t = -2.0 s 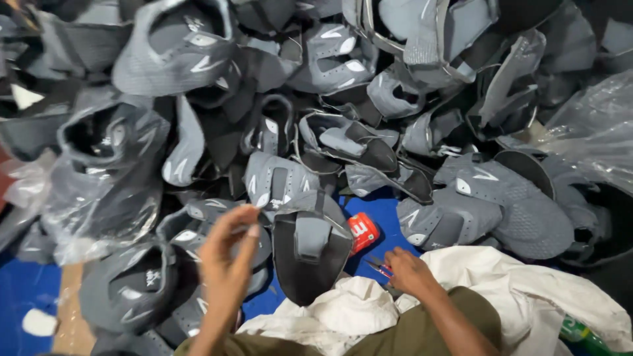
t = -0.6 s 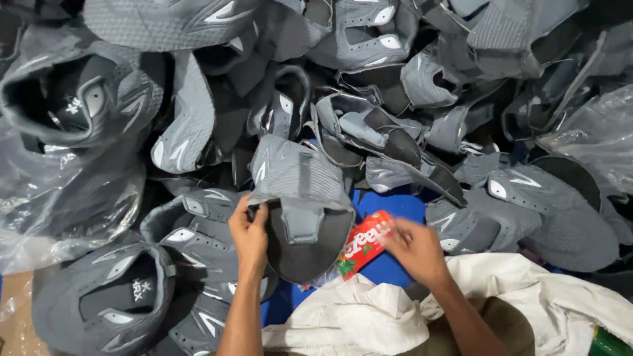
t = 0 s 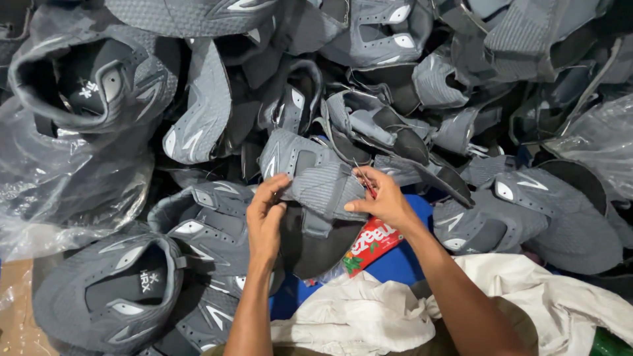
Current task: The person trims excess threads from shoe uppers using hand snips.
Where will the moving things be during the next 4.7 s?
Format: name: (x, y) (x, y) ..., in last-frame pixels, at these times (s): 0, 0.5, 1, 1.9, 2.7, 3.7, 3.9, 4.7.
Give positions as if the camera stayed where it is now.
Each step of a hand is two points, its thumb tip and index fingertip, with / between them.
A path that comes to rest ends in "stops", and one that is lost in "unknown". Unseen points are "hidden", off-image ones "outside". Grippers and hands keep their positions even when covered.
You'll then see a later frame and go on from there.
red-handled thread snips: (367, 184) (368, 199) (373, 201) (378, 213) (390, 207) (383, 238) (359, 241) (380, 221)
grey shoe upper: (322, 213) (324, 217) (322, 220) (328, 222) (327, 226) (332, 182) stops
left hand: (287, 205)/(285, 180) (297, 198)/(293, 197) (278, 189)/(276, 189) (307, 201)/(307, 212) (217, 191)/(201, 191) (310, 202)/(313, 183) stops
right hand: (347, 209)/(351, 176) (344, 219)/(352, 189) (350, 216)/(357, 187) (350, 225)/(359, 196) (365, 226)/(373, 198) (369, 246)/(365, 228) (334, 248)/(346, 220) (371, 234)/(375, 206)

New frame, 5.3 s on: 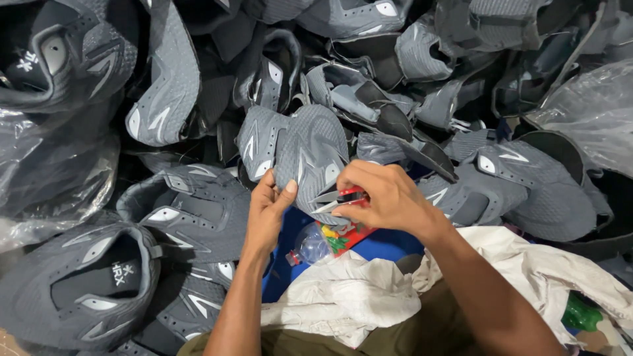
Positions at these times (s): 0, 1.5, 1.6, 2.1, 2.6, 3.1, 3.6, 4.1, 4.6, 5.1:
red-handled thread snips: (341, 199) (350, 210) (346, 210) (357, 215) (418, 203) (403, 197) (402, 202) (391, 211) (385, 220) (395, 213)
grey shoe upper: (313, 164) (317, 162) (315, 162) (316, 162) (317, 158) (339, 181) (343, 178) (330, 193) (327, 208) (334, 195)
left hand: (295, 183)/(297, 168) (296, 185)/(298, 169) (297, 185)/(299, 169) (295, 185)/(296, 169) (281, 186)/(287, 164) (315, 215)/(308, 179) (324, 215)/(305, 167) (301, 186)/(279, 168) (289, 175)/(282, 174) (271, 174)/(267, 164)
right hand: (336, 215)/(346, 189) (343, 220)/(362, 204) (339, 222)/(356, 204) (344, 225)/(364, 211) (383, 207)/(394, 192) (380, 208)/(389, 208) (377, 211)/(380, 203) (367, 225)/(367, 211) (362, 239)/(369, 191) (375, 224)/(383, 217)

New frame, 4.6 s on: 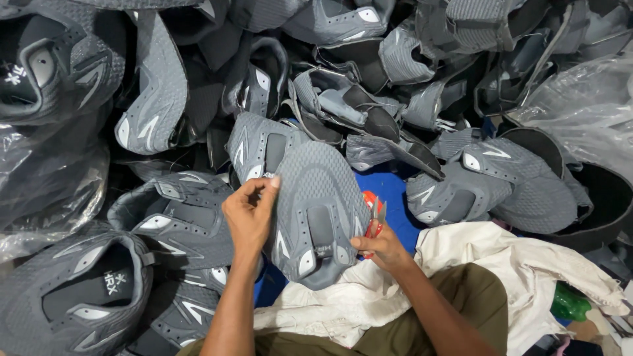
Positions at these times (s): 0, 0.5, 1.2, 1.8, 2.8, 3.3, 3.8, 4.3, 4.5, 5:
red-handled thread snips: (375, 222) (385, 215) (400, 201) (334, 214) (329, 209) (326, 207) (337, 215) (325, 205) (329, 205) (357, 213)
grey shoe upper: (316, 213) (325, 199) (309, 174) (289, 150) (292, 148) (301, 149) (291, 150) stops
left hand: (277, 182)/(270, 181) (260, 182)/(256, 172) (281, 191)/(282, 175) (282, 191)/(275, 170) (287, 194)/(280, 175) (291, 196)/(286, 175) (284, 194)/(276, 175) (289, 196)/(283, 175) (287, 196)/(281, 176) (278, 193)/(271, 170)
right hand: (353, 242)/(358, 195) (366, 227)/(374, 219) (372, 205)/(373, 195) (340, 218)/(330, 222) (324, 204)/(327, 218) (334, 212)/(331, 229) (343, 215)/(337, 226) (322, 208)/(322, 218) (332, 207)/(330, 221) (371, 205)/(357, 210)

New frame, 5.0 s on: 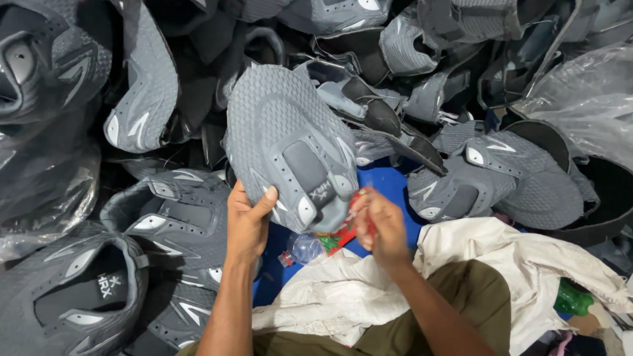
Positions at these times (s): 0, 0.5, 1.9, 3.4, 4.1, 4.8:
red-handled thread snips: (358, 212) (388, 187) (375, 191) (367, 191) (359, 224) (359, 214)
grey shoe upper: (293, 148) (304, 157) (303, 181) (304, 203) (289, 206) (289, 207)
left hand: (277, 192)/(269, 168) (266, 187)/(270, 164) (256, 183)/(286, 173) (301, 213)/(260, 165) (338, 218)/(341, 211) (335, 214)/(334, 212)
right hand: (373, 204)/(358, 209) (369, 198)/(369, 176) (352, 199)/(362, 192) (353, 199)/(353, 204) (347, 230)/(346, 227) (359, 224)/(370, 209)

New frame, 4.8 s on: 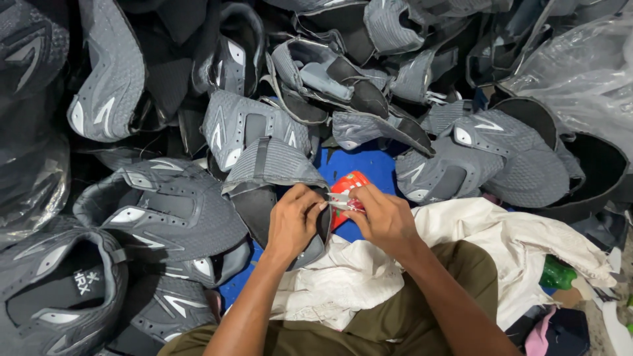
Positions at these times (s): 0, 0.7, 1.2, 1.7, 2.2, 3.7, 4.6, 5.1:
red-handled thread snips: (345, 203) (345, 205) (360, 216) (339, 192) (404, 173) (345, 213) (345, 181) (393, 213)
grey shoe upper: (274, 198) (274, 199) (282, 199) (284, 201) (338, 167) (291, 162) (296, 159) (288, 167)
left hand: (321, 203)/(320, 201) (322, 207)/(321, 204) (306, 193)/(304, 193) (185, 165)/(191, 173) (223, 168)/(220, 165) (293, 196)/(296, 170) (285, 184)/(291, 174) (280, 190)/(279, 176)
right hand: (346, 213)/(356, 198) (341, 216)/(355, 199) (355, 228)/(366, 201) (329, 201)/(337, 202) (389, 174)/(400, 185) (326, 216)/(327, 202) (332, 188)/(338, 161) (383, 221)/(375, 225)

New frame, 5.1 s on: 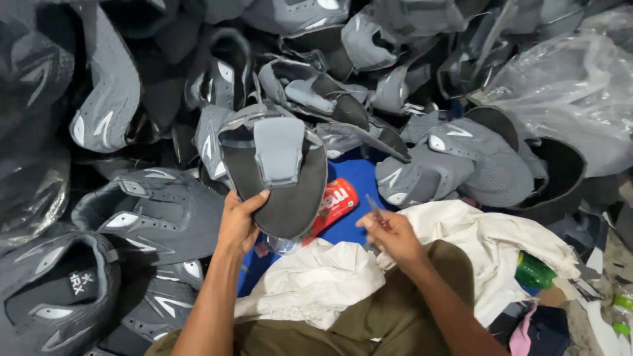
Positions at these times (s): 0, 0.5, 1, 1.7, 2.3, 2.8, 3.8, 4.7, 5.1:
red-handled thread snips: (377, 215) (368, 225) (386, 187) (370, 187) (360, 187) (359, 198) (325, 192) (322, 214) (312, 201)
grey shoe upper: (275, 173) (307, 212) (319, 254) hidden hidden hidden hidden hidden hidden
grey shoe upper: (212, 141) (212, 141) (212, 141) (212, 141) (247, 153) (266, 201) (281, 214) (271, 211) (274, 209)
left hand: (267, 195)/(267, 182) (304, 242)/(297, 221) (241, 245)/(239, 217) (246, 195)/(242, 185) (271, 163)/(265, 178) (297, 226)/(291, 235) (242, 187)/(240, 179) (281, 201)/(263, 189) (284, 204)/(266, 185)
right hand: (367, 222)/(361, 227) (354, 231)/(362, 239) (373, 192)/(369, 193) (357, 197)/(360, 192) (352, 194)/(353, 193) (348, 206)/(350, 203) (306, 202)/(307, 197) (302, 223)/(315, 217) (308, 209)/(313, 196)

